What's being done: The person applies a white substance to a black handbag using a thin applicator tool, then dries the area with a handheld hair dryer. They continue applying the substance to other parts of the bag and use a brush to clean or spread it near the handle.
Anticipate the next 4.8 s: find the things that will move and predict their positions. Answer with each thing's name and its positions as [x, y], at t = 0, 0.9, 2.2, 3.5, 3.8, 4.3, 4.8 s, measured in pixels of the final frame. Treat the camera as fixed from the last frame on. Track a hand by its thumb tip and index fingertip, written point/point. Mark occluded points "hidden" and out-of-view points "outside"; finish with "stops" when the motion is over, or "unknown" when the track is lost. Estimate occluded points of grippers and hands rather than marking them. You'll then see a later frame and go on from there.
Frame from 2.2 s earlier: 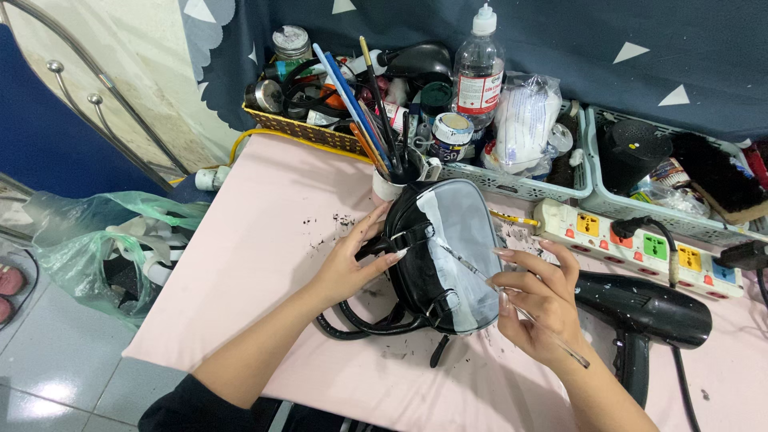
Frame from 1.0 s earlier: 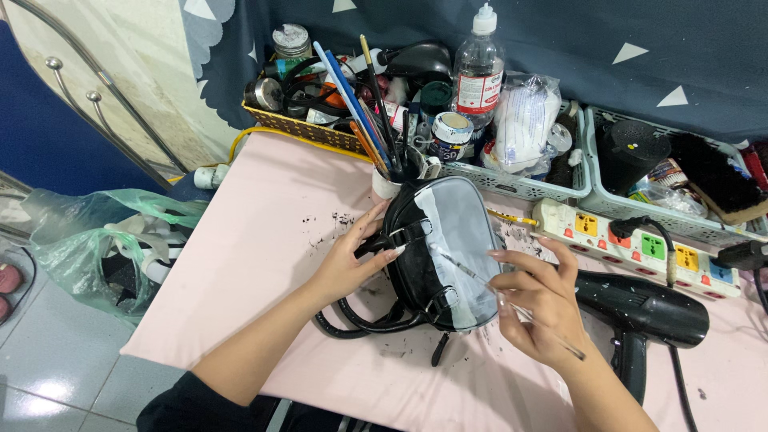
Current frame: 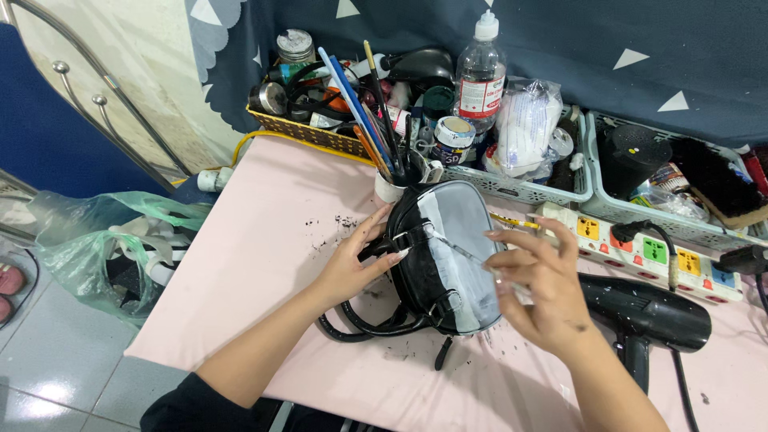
thin paint-stained applicator brush: [504, 280] [492, 239] [499, 272] [508, 314] [514, 323] [515, 312] [539, 349]
right hand: [497, 277]/[503, 272] [475, 246]/[479, 233] [490, 268]/[493, 264] [497, 311]/[503, 306] [508, 323]/[508, 313] [502, 312]/[510, 306] [516, 333]/[523, 333]

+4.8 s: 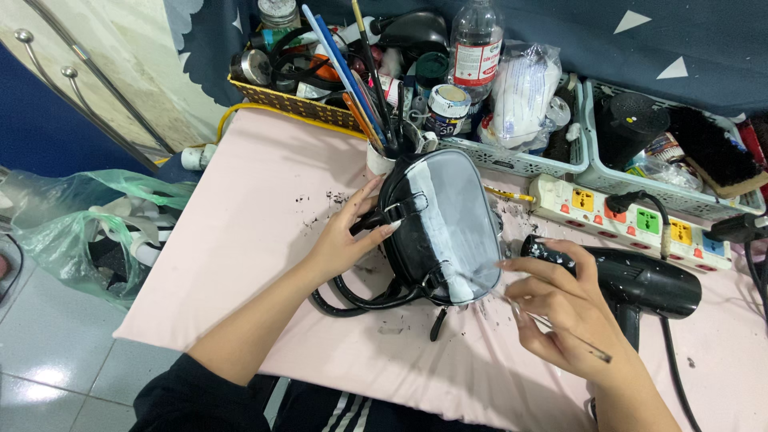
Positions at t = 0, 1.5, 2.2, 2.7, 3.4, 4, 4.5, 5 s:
thin paint-stained applicator brush: [536, 319] [543, 338] [558, 334] [530, 290] [524, 287] [508, 254] [508, 253] [569, 241]
right hand: [513, 304]/[521, 304] [527, 330]/[527, 321] [546, 330]/[547, 323] [517, 290]/[527, 282] [520, 293]/[524, 285] [497, 255]/[507, 250] [493, 255]/[505, 250] [560, 230]/[570, 229]

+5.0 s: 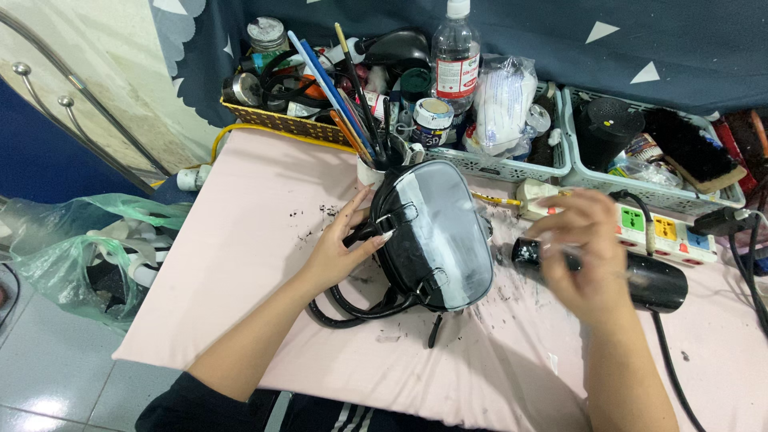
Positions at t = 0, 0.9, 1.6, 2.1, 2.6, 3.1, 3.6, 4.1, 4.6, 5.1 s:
thin paint-stained applicator brush: [552, 244] [582, 257] [503, 259] [499, 248] [501, 255] [506, 251] [496, 232] [504, 235] [502, 239] [501, 249]
right hand: [543, 233]/[551, 232] [562, 235]/[566, 238] [498, 263]/[504, 254] [492, 254]/[501, 244] [493, 258]/[501, 249] [490, 246]/[504, 238] [492, 236]/[501, 229] [493, 231]/[506, 226] [493, 240]/[502, 232] [495, 251]/[500, 246]

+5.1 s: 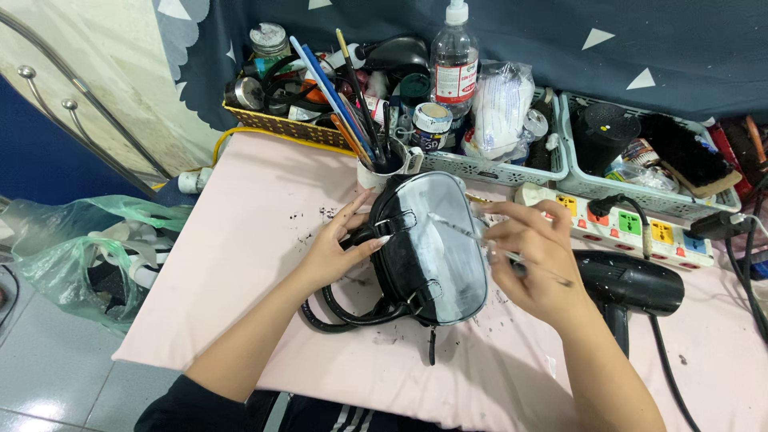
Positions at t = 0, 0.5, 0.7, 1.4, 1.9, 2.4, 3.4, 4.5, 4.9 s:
black handbag with white-painted panel: [428, 248] [429, 248] [428, 249] [428, 248] [428, 249] [427, 248] [428, 247] [427, 283] [425, 284]
thin paint-stained applicator brush: [499, 250] [494, 241] [491, 252] [510, 280] [517, 293] [527, 303] [594, 337] [491, 330] [491, 330]
black hair dryer: [620, 283] [620, 283] [620, 283] [620, 283] [620, 283] [620, 283] [620, 283] [607, 286] [649, 270]
left hand: [379, 245]/[367, 189] [379, 246]/[368, 189] [379, 247]/[368, 189] [379, 246]/[369, 189] [380, 247]/[367, 191] [378, 245]/[367, 191] [376, 246]/[368, 194] [382, 251]/[387, 219] [379, 250]/[384, 229]
right hand: [493, 252]/[499, 246] [488, 245]/[494, 236] [490, 256]/[492, 251] [504, 286]/[513, 283] [515, 302]/[522, 294] [520, 309]/[521, 301] [554, 340]/[551, 327] [591, 325]/[611, 328] [616, 326]/[633, 315]

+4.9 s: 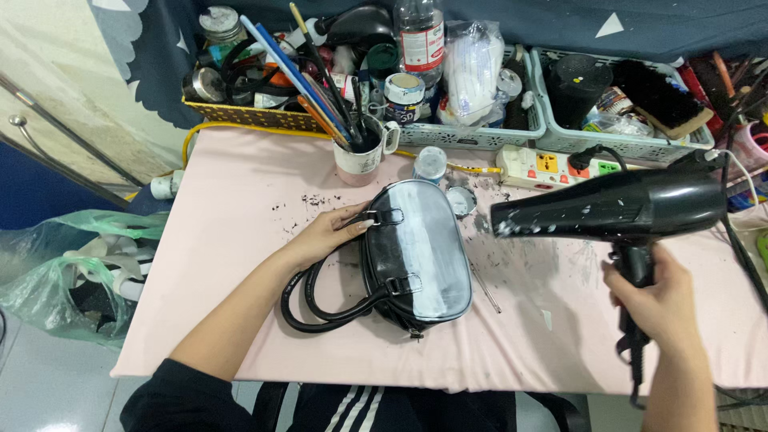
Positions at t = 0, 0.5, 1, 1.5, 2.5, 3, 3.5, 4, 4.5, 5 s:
black hair dryer: [630, 210] [526, 145] [536, 133] [532, 126] [565, 144] [522, 138] [531, 134] [570, 139] [546, 132] [544, 128]
right hand: [603, 268]/[618, 255] [541, 212]/[560, 175] [547, 203]/[565, 167] [547, 197]/[568, 165] [571, 213]/[584, 181] [539, 196]/[562, 177] [550, 196]/[569, 170] [581, 204]/[604, 181] [560, 193]/[585, 178] [558, 189]/[582, 164]

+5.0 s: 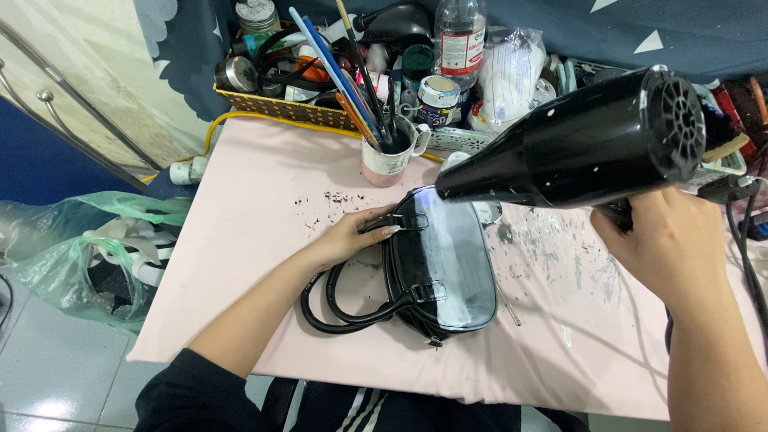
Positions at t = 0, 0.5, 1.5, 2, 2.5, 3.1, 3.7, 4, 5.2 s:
black hair dryer: [588, 146] [610, 169] [660, 247] [657, 271] [659, 254] [650, 195] [618, 170] [575, 156] [558, 127]
right hand: [597, 209]/[626, 187] [616, 234]/[643, 221] [663, 312]/[669, 296] [670, 341]/[669, 325] [663, 312]/[666, 292] [642, 247]/[661, 233] [611, 226]/[638, 219] [584, 211]/[613, 202] [574, 195]/[594, 155]

